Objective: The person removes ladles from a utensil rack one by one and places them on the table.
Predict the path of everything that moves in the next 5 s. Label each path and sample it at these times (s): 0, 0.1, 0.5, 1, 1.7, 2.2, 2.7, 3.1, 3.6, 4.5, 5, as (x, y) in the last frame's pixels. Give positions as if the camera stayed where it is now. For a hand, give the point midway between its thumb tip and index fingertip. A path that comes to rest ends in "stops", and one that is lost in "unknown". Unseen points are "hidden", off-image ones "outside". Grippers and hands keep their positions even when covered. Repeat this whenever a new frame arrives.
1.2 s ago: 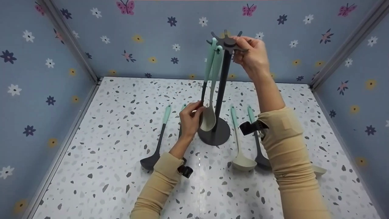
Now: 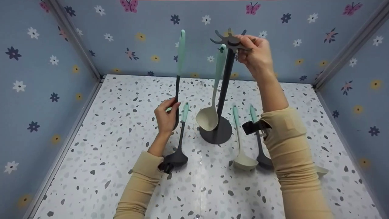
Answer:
black ladle with mint handle: (178, 80) (173, 82) (163, 94) (152, 109) (147, 125) (147, 129) stops
left hand: (174, 97) (169, 98) (156, 107) (145, 119) (138, 132) (138, 136) (138, 138) (139, 134) (156, 121) (200, 110) (211, 99)

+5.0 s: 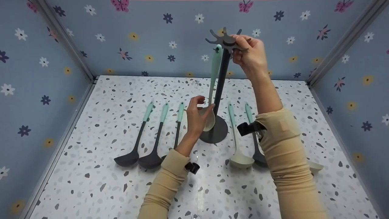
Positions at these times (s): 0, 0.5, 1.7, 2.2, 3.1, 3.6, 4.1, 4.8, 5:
cream ladle with mint handle: (211, 91) (210, 91) (206, 90) (193, 92) (146, 99) (132, 111) (125, 123) (124, 128) (123, 128)
left hand: (206, 99) (208, 98) (203, 101) (191, 104) (142, 109) (126, 119) (116, 128) (113, 133) (112, 133)

